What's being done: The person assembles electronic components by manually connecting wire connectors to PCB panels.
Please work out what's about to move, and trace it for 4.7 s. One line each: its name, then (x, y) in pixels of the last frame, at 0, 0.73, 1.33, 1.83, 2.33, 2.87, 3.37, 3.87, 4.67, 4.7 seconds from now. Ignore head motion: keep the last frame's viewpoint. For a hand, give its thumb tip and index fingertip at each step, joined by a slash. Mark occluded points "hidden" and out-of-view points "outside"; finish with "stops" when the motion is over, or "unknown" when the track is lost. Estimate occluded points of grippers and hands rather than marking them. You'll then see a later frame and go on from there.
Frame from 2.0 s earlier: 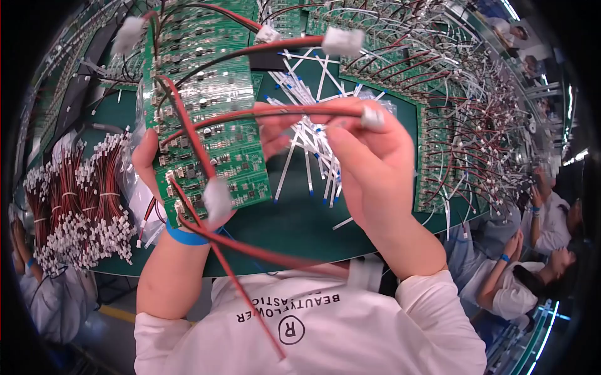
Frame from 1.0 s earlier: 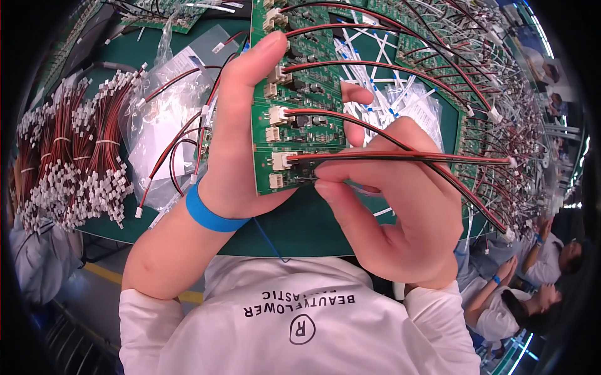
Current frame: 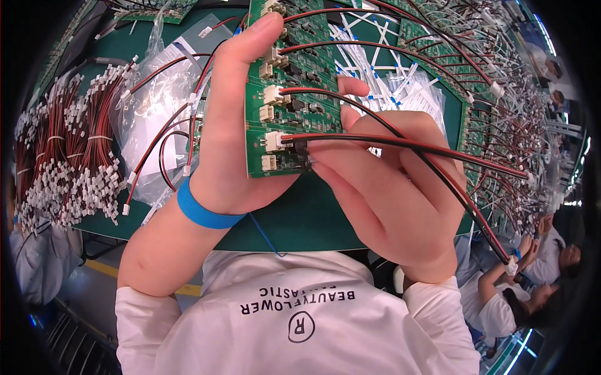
green PCB panel with red-black wires: (291, 52) (293, 53) (291, 54) (286, 60) (278, 42) (275, 48) (276, 58) (269, 59) (157, 39) (167, 27)
white ribbon cable with blue tips: (308, 163) (312, 167) hidden hidden hidden (351, 179) (339, 198) (325, 197) (338, 136) (339, 130)
left hand: (247, 23)/(344, 38) (222, 28)/(356, 45) (222, 28)/(355, 54) (263, 55)/(302, 45) (241, 66)/(283, 55) (237, 55)/(290, 39) (228, 60)/(284, 43) (238, 57)/(285, 42) (126, 91)/(202, 21) (135, 83)/(207, 18)
right hand: (331, 162)/(328, 141) (323, 168)/(328, 153) (326, 169)/(327, 160) (324, 192)/(311, 163) (300, 196)/(298, 176) (312, 181)/(315, 152) (307, 179)/(300, 168) (300, 176)/(290, 164) (341, 56)/(363, 53) (343, 54)/(357, 52)

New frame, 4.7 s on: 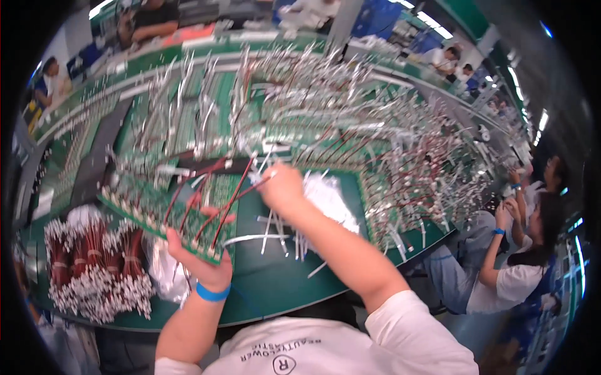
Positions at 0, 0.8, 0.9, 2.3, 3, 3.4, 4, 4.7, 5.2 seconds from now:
green PCB panel with red-black wires: (171, 206) (170, 206) (174, 205) (227, 217) (228, 214) (225, 215) (221, 216) (223, 214) (222, 211)
white ribbon cable with blue tips: (257, 237) (256, 234) (259, 245) (266, 296) (285, 288) (284, 283) (270, 285) stops
white ribbon cable with blue tips: hidden (299, 156) (309, 174) (298, 214) (289, 218) (292, 211) (286, 200) (298, 185) (289, 168)
left hand: (165, 232)/(185, 199) (162, 223)/(191, 193) (163, 222)/(194, 191) (196, 222)/(254, 204) (199, 213)/(249, 198) (201, 209)/(246, 197) (197, 209)/(234, 189) stops
right hand: (262, 188)/(270, 182) (293, 134)/(292, 136) (299, 141)/(299, 144) (275, 214)/(271, 204) (278, 224)/(276, 212) (282, 225)/(284, 212) (281, 212)/(276, 197) (281, 190)/(282, 188) (291, 174)/(291, 170)

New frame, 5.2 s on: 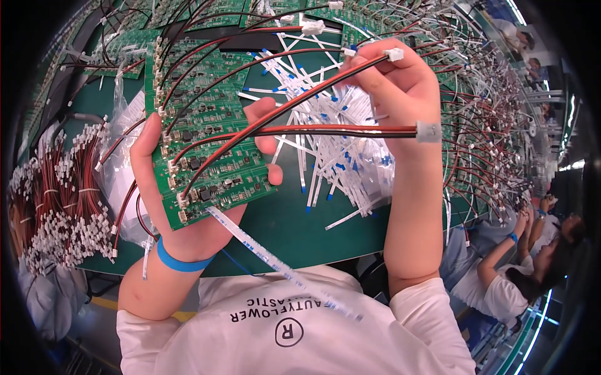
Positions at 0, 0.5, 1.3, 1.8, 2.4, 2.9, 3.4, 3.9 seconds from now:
green PCB panel with red-black wires: (202, 112) (214, 116) (229, 117) (236, 130) (240, 137) (244, 136) (249, 133) (240, 135)
white ribbon cable with blue tips: (277, 265) (302, 253) (320, 249) (309, 261) (307, 262) (312, 261) (317, 259) (304, 252)
white ribbon cable with blue tips: (351, 54) (337, 155) (325, 219) (318, 224) (295, 246) (299, 246) (302, 243) (285, 238)
left hand: (152, 110)/(233, 75) (167, 112)/(252, 87) (186, 107)/(271, 95) (207, 125)/(265, 97) (220, 139)/(248, 106) (232, 143)/(243, 107) (236, 141)/(245, 110) (233, 145)/(246, 119)
right hand: (354, 65)/(353, 59) (310, 166)/(304, 149) (282, 199)/(270, 171) (280, 203)/(277, 188) (269, 203)/(266, 195) (268, 203)/(267, 195) (266, 205)/(269, 193) (262, 204)/(255, 186)

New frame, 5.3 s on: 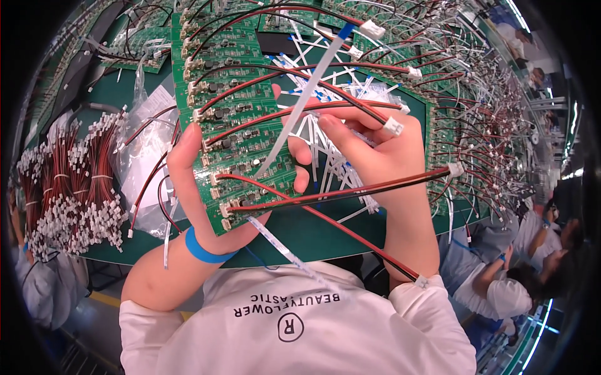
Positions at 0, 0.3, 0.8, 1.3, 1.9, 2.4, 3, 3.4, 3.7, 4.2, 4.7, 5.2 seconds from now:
green PCB panel with red-black wires: (233, 103) (231, 112) (245, 115) (274, 128) (274, 134) (277, 130) (274, 109) (212, 92) (165, 108) (162, 110) (217, 107) (257, 124)
white ribbon cable with blue tips: (286, 253) (287, 262) (333, 234) (303, 264) (307, 255) (315, 247) (323, 246) (315, 213) (306, 213) (305, 217) (285, 261) (296, 270)
white ribbon cable with blue tips: (305, 98) (318, 109) (299, 113) (343, 203) (361, 203) (369, 206) (335, 208) (321, 176) (303, 169) (306, 174) (301, 239) (317, 238)
white ribbon cable with blue tips: hidden (348, 133) (328, 148) (338, 184) (323, 179) (321, 185) (310, 167) (303, 155) (274, 160) (267, 162) (284, 222) (298, 217)
white ribbon cable with blue tips: hidden hidden hidden hidden hidden hidden hidden hidden hidden (366, 81) (350, 102) (337, 176)
left hand: (182, 117)/(277, 90) (182, 126)/(278, 100) (214, 106)/(298, 97) (243, 122)/(308, 142) (216, 131)/(303, 128) (255, 124)/(323, 149) (244, 130)/(303, 125) (214, 141)/(251, 85) (167, 145)/(201, 74) (159, 137)/(202, 68) (178, 131)/(266, 84) (174, 116)/(273, 105)
right hand: (325, 125)/(320, 119) (319, 125)/(320, 120) (309, 159)/(307, 142) (294, 181)/(293, 166) (294, 185)/(293, 171) (299, 186)/(293, 169) (294, 188)/(310, 183) (324, 144)/(325, 106) (304, 103)/(317, 99) (343, 50)/(343, 49) (337, 106)/(339, 106) (289, 167)/(292, 147)

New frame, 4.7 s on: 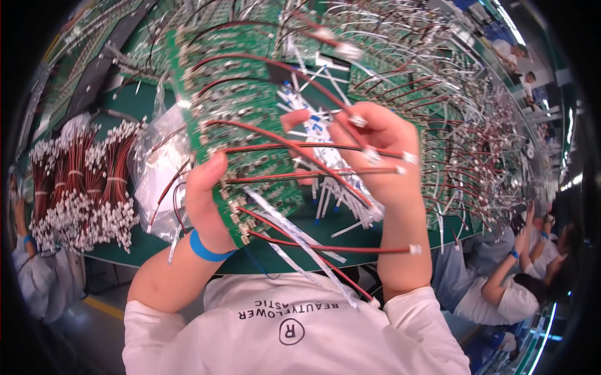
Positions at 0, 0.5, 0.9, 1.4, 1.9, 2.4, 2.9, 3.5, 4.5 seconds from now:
green PCB panel with red-black wires: (235, 127) (267, 142) (272, 145) (280, 151) (283, 148) (221, 143) (205, 134) (236, 132) (239, 138)
white ribbon cable with blue tips: (286, 258) (296, 262) (297, 258) (300, 251) (305, 248) (320, 235) (307, 233) hidden hidden
white ribbon cable with blue tips: (300, 239) (314, 235) (308, 223) (315, 225) (315, 224) (329, 201) (323, 208) hidden (289, 270)
white ribbon cable with blue tips: (286, 225) (299, 219) hidden hidden hidden (299, 189) (290, 195) hidden hidden
white ribbon cable with blue tips: (343, 127) (331, 187) (327, 188) (325, 194) (324, 182) (270, 93) (251, 96) (293, 188) (294, 142)
bunch of white ribbon cables: hidden hidden hidden hidden hidden hidden (338, 93) (335, 110) (330, 132)
left hand: (205, 143)/(274, 110) (198, 130)/(281, 127) (233, 135)/(302, 140) (242, 125)/(313, 156) (260, 131)/(316, 158) (190, 133)/(243, 109) (184, 137)/(232, 108) (221, 157)/(290, 118) (208, 149)/(278, 94)
right hand: (332, 130)/(334, 129) (292, 180)/(295, 162) (291, 187)/(292, 164) (298, 189)/(294, 169) (290, 188)/(288, 170) (325, 146)/(341, 119) (340, 108)/(342, 109) (345, 122)/(346, 121) (333, 142)/(331, 137)

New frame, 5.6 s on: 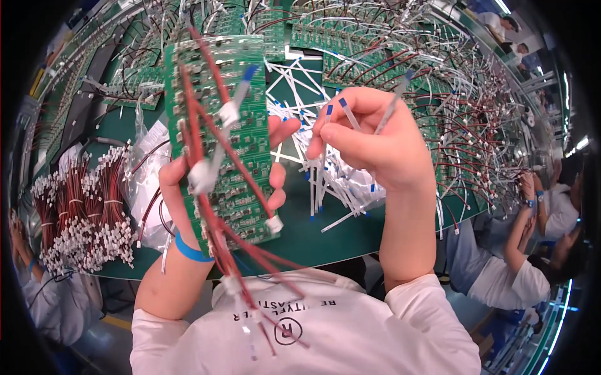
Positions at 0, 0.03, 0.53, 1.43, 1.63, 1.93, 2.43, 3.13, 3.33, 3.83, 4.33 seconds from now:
green PCB panel with red-black wires: (224, 155) (223, 152) (246, 159) (254, 165) (251, 166) (254, 167) (248, 157) (240, 150) (253, 160) (258, 171) (258, 172)
white ribbon cable with blue tips: hidden hidden (266, 277) (271, 265) (273, 263) (277, 265) (275, 263) (280, 274) (266, 272) (272, 269) (270, 268)
white ribbon cable with blue tips: (239, 300) (242, 282) (287, 257) (287, 241) (285, 236) (289, 237) (295, 232) (294, 246) (287, 248) (282, 249) (281, 248)
white ribbon cable with blue tips: (230, 127) (244, 105) (257, 142) (284, 209) (278, 207) (281, 207) (279, 191) (298, 189) (304, 188) (320, 187) (328, 185)
bunch of white ribbon cables: (362, 122) (361, 121) (336, 164) (323, 176) (312, 176) (305, 177) (309, 164) (330, 118) (337, 144) (322, 171) (315, 174)
left hand: (178, 139)/(278, 115) (174, 144)/(275, 114) (195, 137)/(272, 146) (217, 138)/(280, 152) (219, 139)/(280, 149) (225, 140)/(278, 156) (212, 132)/(266, 150) (196, 133)/(265, 123) (210, 138)/(277, 135) (219, 146)/(275, 149) (221, 140)/(277, 155)
right hand: (326, 130)/(319, 123) (323, 131)/(316, 122) (278, 168)/(278, 157) (281, 182)/(273, 171) (279, 176)/(273, 168) (270, 186)/(268, 166) (263, 174)/(271, 152) (310, 125)/(307, 108) (294, 141)/(302, 134) (272, 164)/(277, 146) (276, 174)/(275, 143)

